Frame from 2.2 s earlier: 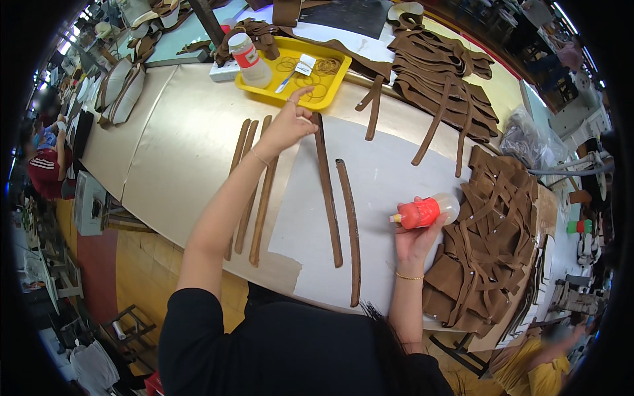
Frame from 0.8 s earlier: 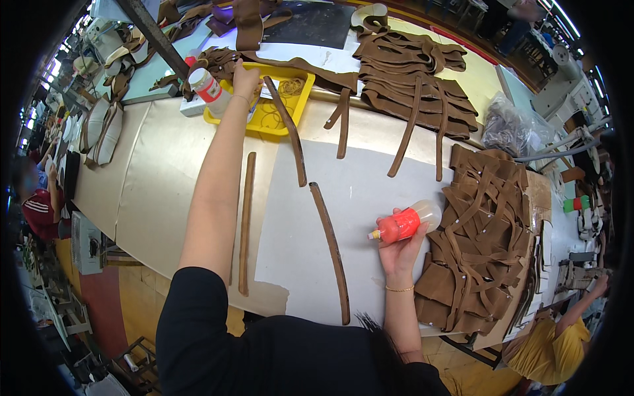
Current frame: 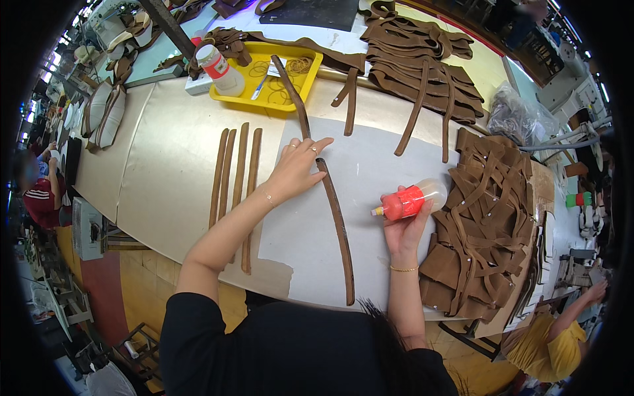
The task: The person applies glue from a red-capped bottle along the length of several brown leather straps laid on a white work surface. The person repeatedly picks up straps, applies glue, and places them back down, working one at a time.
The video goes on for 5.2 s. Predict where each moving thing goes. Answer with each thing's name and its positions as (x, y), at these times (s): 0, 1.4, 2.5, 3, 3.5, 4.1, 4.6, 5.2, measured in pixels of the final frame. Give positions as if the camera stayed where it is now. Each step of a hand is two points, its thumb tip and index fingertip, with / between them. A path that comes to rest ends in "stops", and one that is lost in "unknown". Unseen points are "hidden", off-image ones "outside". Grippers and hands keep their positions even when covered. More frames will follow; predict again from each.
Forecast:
red-capped glue bottle: (412, 200) (414, 200) (409, 201) (414, 198) (415, 198) (319, 179) (239, 171) (346, 103)
brown leather strap: (342, 232) (289, 197) (273, 124) stops
brown leather strap: (217, 181) (217, 181) (217, 181) (217, 181) (208, 210) (184, 241) (165, 249) (194, 189)
left hand: (321, 174)/(330, 139) (249, 139)/(231, 88) (255, 53)/(228, 44) (225, 134)/(219, 132) (231, 133)/(226, 125) (229, 151)/(219, 107) (216, 153)/(222, 129) (206, 204)/(217, 196)
right hand: (434, 201)/(408, 187) (434, 201)/(409, 187) (432, 202)/(407, 188) (434, 200)/(410, 185) (434, 200)/(411, 185) (340, 173)/(293, 161) (235, 162)/(220, 154) (391, 82)/(304, 78)

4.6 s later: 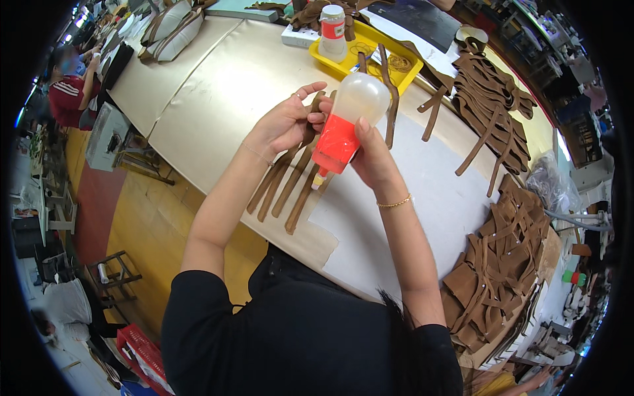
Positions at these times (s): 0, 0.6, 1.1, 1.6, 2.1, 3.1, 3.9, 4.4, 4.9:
red-capped glue bottle: (348, 127) (462, 115) (524, 172) (515, 280) (450, 293) (425, 161) (514, 279) (453, 298) (492, 254)
brown leather strap: (280, 163) (329, 119) (406, 158) (454, 189) (420, 212) (422, 254) (422, 254) (435, 222) (438, 215)
brown leather strap: (280, 173) (280, 173) (280, 173) (280, 173) (280, 173) (333, 148) (432, 219) (406, 212) (405, 211)
left hand: (315, 102)/(324, 84) (280, 147)/(292, 144) (343, 177)/(353, 182) (405, 129)/(418, 135) (390, 141)/(408, 143) (354, 133)/(359, 130) (367, 165)/(376, 165) (428, 160)/(437, 165) (389, 285)/(413, 274)
right hand: (363, 116)/(323, 105) (503, 116)/(432, 78) (551, 186)/(502, 133) (532, 286)/(502, 258) (471, 289)/(438, 274) (459, 151)/(395, 141) (534, 293)/(504, 265) (465, 304)/(445, 286) (512, 274)/(485, 238)

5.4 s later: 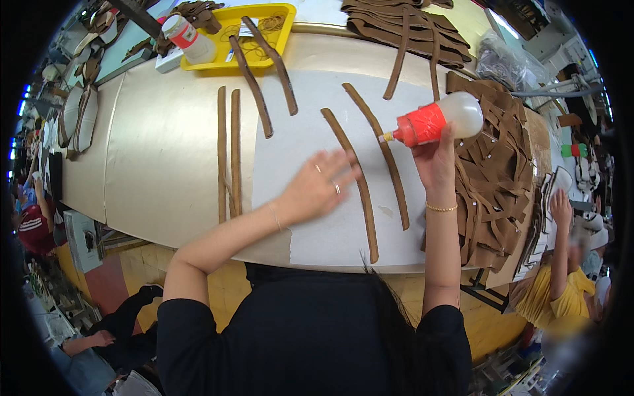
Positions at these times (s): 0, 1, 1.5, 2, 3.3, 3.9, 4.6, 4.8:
red-capped glue bottle: (436, 121) (333, 59) (336, 63) (339, 59) (360, 54) (346, 59) (351, 64) (354, 72)
left hand: (347, 200)/(356, 173) (332, 144)/(327, 116) (333, 143)/(328, 117) (332, 143)/(330, 117) (329, 125)/(328, 104) (330, 129)/(330, 107) (328, 132)/(332, 113) (329, 132)/(331, 113)
right hand: (453, 124)/(424, 106) (310, 76)/(324, 64) (315, 81)/(328, 67) (316, 75)/(330, 64) (341, 53)/(352, 53) (325, 66)/(341, 61) (328, 73)/(344, 69) (331, 80)/(348, 77)

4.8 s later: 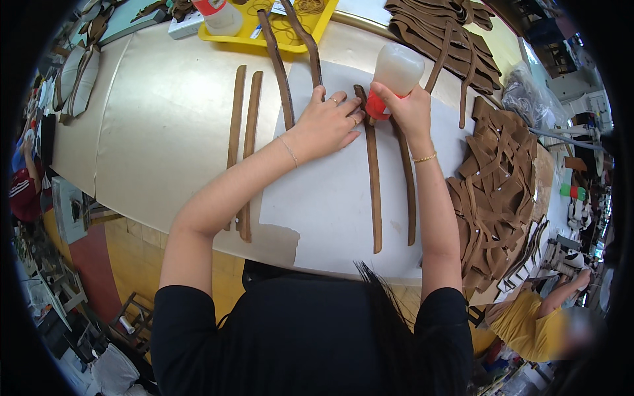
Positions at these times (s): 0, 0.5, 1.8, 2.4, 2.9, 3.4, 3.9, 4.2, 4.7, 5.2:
red-capped glue bottle: (394, 80) (409, 85) (400, 132) (409, 135) (404, 153) (405, 176) (434, 192) (418, 192) (410, 204) (417, 234)
left hand: (352, 134)/(359, 114) (358, 167)/(366, 148) (355, 165)/(366, 146) (355, 218)/(370, 200) (355, 217)/(369, 201) (354, 215)/(368, 201) (353, 241)/(369, 229) (355, 244)/(369, 230) (354, 244)/(369, 231) (352, 246)/(371, 239)
right hand: (370, 84)/(385, 82) (390, 85)/(396, 84) (381, 134)/(389, 129) (387, 140)/(395, 132) (381, 162)/(391, 150) (382, 187)/(393, 173) (433, 194)/(420, 182) (398, 197)/(403, 186) (387, 214)/(397, 199) (394, 241)/(410, 223)

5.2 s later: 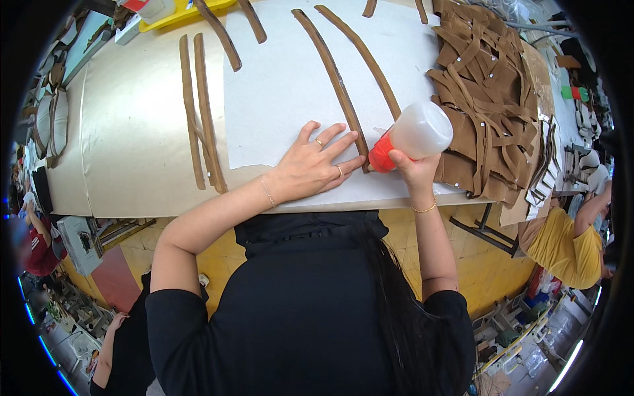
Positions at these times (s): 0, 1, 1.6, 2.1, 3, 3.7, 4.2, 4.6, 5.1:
red-capped glue bottle: (410, 138) (467, 13) outside outside outside outside (382, 16) (431, 21) (439, 29)
left hand: (344, 175)/(362, 160) (337, 71)/(340, 48) (339, 46)/(330, 25) (338, 46)/(330, 26) (339, 54)/(338, 36) (337, 53)/(336, 34) (336, 51)/(336, 32) (349, 72)/(354, 52) (358, 100)/(368, 79)
right hand: (385, 150)/(399, 129) (457, 13)/outside outside outside outside (339, 8)/(357, 2) (358, 29)/(374, 21) (420, 16)/(411, 19) (444, 18)/(423, 20)

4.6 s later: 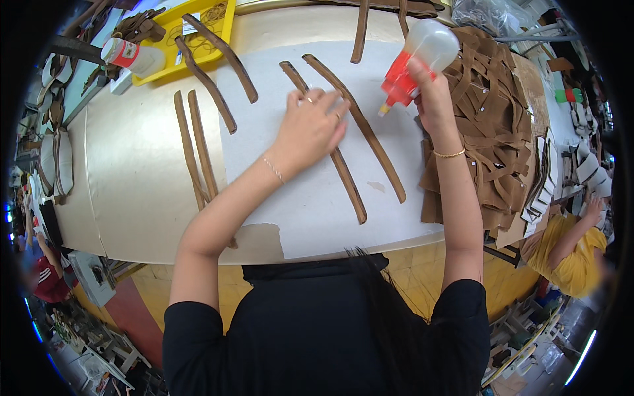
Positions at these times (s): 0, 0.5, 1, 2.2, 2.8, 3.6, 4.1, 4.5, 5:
red-capped glue bottle: (419, 63) (428, 70) (408, 146) (421, 93) (380, 63) (384, 85) (393, 124) (408, 97) (395, 107)
left hand: (341, 124)/(344, 102) (351, 151)/(359, 129) stops
right hand: (407, 62)/(399, 61) (432, 60)/(411, 59) (420, 131)/(397, 134) (425, 82)/(403, 83) (352, 74)/(372, 66) (357, 100)/(375, 89) (372, 135)/(385, 123) (384, 107)/(393, 98) (367, 126)/(384, 107)

